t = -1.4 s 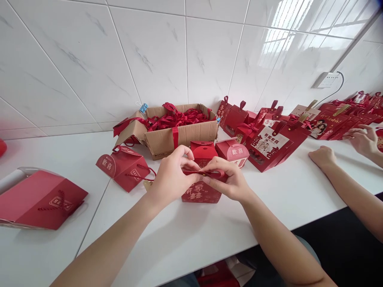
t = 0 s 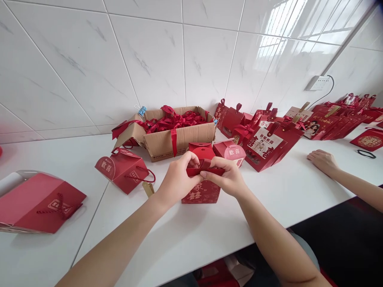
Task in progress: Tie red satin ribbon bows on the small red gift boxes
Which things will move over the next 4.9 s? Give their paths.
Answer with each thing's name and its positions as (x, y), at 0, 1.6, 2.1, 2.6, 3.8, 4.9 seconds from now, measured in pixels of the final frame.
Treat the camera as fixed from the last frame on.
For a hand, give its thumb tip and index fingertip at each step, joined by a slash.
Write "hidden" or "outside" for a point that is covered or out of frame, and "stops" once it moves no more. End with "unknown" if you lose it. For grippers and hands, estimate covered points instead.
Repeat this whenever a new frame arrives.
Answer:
red gift bag with gold characters: (201, 188) (271, 147) (273, 143) stops
small red gift box with gold rope handles: (202, 153) (202, 153) (202, 153) (202, 153) (202, 162) (198, 166)
red satin ribbon: (174, 140) (174, 140) (174, 140) (174, 140) (174, 140) (229, 97)
left hand: (201, 173)/(198, 167) (217, 200)/(223, 190) (215, 197)/(221, 186) (199, 175)/(189, 158) (173, 187)/(172, 187) (179, 176)/(177, 162)
right hand: (200, 173)/(203, 173) (270, 151)/(285, 148) unknown

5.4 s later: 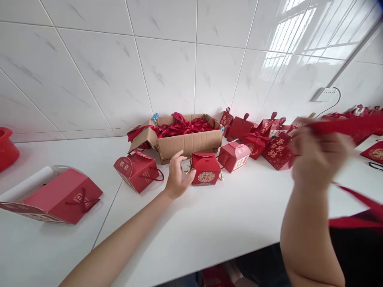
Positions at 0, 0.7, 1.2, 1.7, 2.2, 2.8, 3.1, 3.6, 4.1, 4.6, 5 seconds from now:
small red gift box with gold rope handles: (205, 169) (208, 170) (211, 180) stops
red satin ribbon: (341, 128) (242, 190) (234, 183) (234, 183) (236, 186) (239, 189) (242, 192) (223, 174) (222, 172) (220, 166) (238, 157)
left hand: (193, 170)/(187, 160) (212, 182)/(202, 163) (205, 186)/(204, 172) (204, 183)/(201, 159) (201, 180)/(200, 161) stops
right hand: (275, 134)/(264, 144) (219, 159)/(221, 168) (225, 162)/(233, 172) (224, 164)/(232, 172) (217, 168)/(227, 172) (216, 167)/(222, 168) (217, 167)/(219, 168) (212, 173)/(210, 167) (218, 168)/(214, 171) (218, 165)/(216, 169) (283, 131)/(288, 138)

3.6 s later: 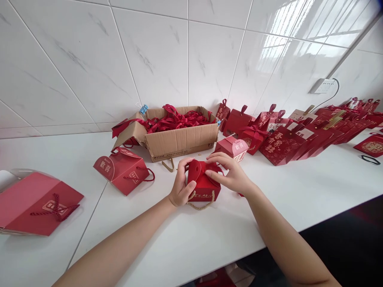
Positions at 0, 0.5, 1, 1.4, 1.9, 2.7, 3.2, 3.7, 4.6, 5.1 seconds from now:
red satin ribbon: (219, 174) (219, 171) (217, 164) (239, 157) (226, 191) (205, 175) (205, 173) (200, 165) (221, 174) (222, 164)
left hand: (195, 182)/(194, 159) (195, 181)/(195, 159) (197, 182)/(195, 160) (196, 181)/(194, 160) (191, 180)/(189, 158) (188, 174)/(195, 161) (196, 162)/(194, 165) (191, 151)/(187, 157) (175, 157)/(154, 176) (197, 169)/(190, 176)
right hand: (207, 172)/(205, 166) (214, 167)/(209, 171) (214, 163)/(211, 168) (302, 125)/(312, 135) (200, 159)/(199, 159) (198, 167)/(204, 165) (198, 166)/(205, 164) (209, 153)/(201, 157) (233, 153)/(233, 171) (230, 156)/(221, 160)

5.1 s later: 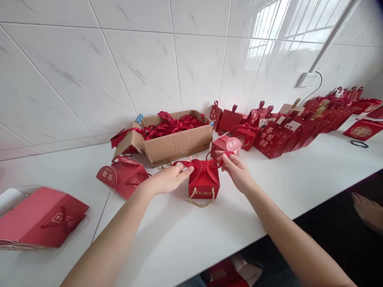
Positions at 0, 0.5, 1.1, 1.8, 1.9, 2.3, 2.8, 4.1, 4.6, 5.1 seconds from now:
small red gift box with gold rope handles: (203, 179) (203, 180) (207, 193) (205, 190) (204, 189) (204, 189) (202, 187) (200, 178) stops
red satin ribbon: (217, 163) (209, 161) (206, 164) (205, 145) (205, 146) (193, 124) (196, 125) (204, 142) (198, 141) (200, 147)
left hand: (193, 170)/(189, 177) (198, 157)/(198, 161) (200, 162)/(200, 166) (191, 130)/(187, 118) (189, 129)/(186, 117) (192, 125)/(189, 112) (199, 128)/(195, 119) (193, 124)/(199, 138) (186, 122)/(187, 124) (176, 125)/(174, 129)
right hand: (223, 155)/(216, 159) (216, 153)/(208, 156) (210, 161)/(203, 165) (204, 142)/(213, 150) (203, 140)/(208, 146) (198, 132)/(197, 142) (194, 144)/(194, 148) (202, 128)/(207, 147) (199, 133)/(197, 147) (215, 146)/(218, 156)

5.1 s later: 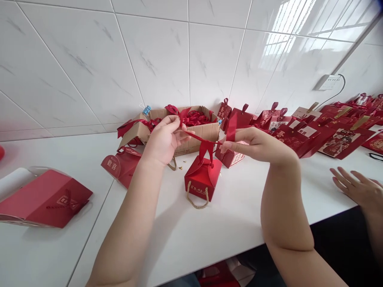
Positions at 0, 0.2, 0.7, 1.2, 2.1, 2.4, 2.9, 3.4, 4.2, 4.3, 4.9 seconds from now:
small red gift box with gold rope handles: (202, 179) (203, 178) (201, 176) (205, 173) stops
red satin ribbon: (207, 145) (207, 148) (202, 158) (206, 161) (205, 159) (204, 159) (204, 159) (204, 161) (205, 163) stops
left hand: (183, 119)/(181, 123) (181, 126)/(179, 129) (166, 147)/(166, 147) (162, 157)/(165, 157) (200, 164)/(193, 162) (201, 165)/(193, 162) (202, 166)/(195, 160) (202, 165)/(196, 162) (201, 168)/(192, 166) stops
right hand: (223, 146)/(225, 155) (230, 153)/(235, 163) (241, 158)/(250, 169) (245, 159)/(251, 165) (216, 158)/(209, 142) (209, 170)/(206, 162) (206, 168)/(206, 159) (210, 160)/(218, 160) (210, 167)/(223, 162) (212, 170)/(226, 165) (216, 163)/(226, 167)

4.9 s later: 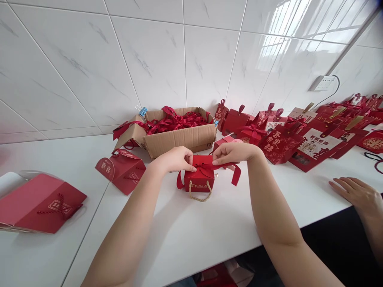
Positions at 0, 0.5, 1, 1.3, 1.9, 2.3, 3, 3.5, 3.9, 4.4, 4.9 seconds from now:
red satin ribbon: (203, 166) (203, 166) (201, 161) (203, 161) (209, 155) (208, 155) (204, 160) (208, 161) (205, 161) stops
left hand: (197, 172)/(188, 169) (196, 171)/(188, 168) (196, 170)/(188, 168) (197, 170)/(188, 167) (218, 163)/(198, 170) (208, 163)/(200, 170) (204, 157)/(202, 152) (202, 182)/(200, 180) (199, 190)/(203, 191) (209, 212)/(213, 220) (206, 145)/(203, 145)
right hand: (211, 165)/(222, 169) (213, 168)/(215, 171) (210, 155)/(208, 157) (207, 156)/(201, 152) (206, 154)/(205, 149) (207, 154)/(205, 149) (206, 152)/(207, 147) (207, 151)/(207, 150) (206, 154)/(206, 152) (207, 153)/(207, 151) (204, 156)/(203, 151)

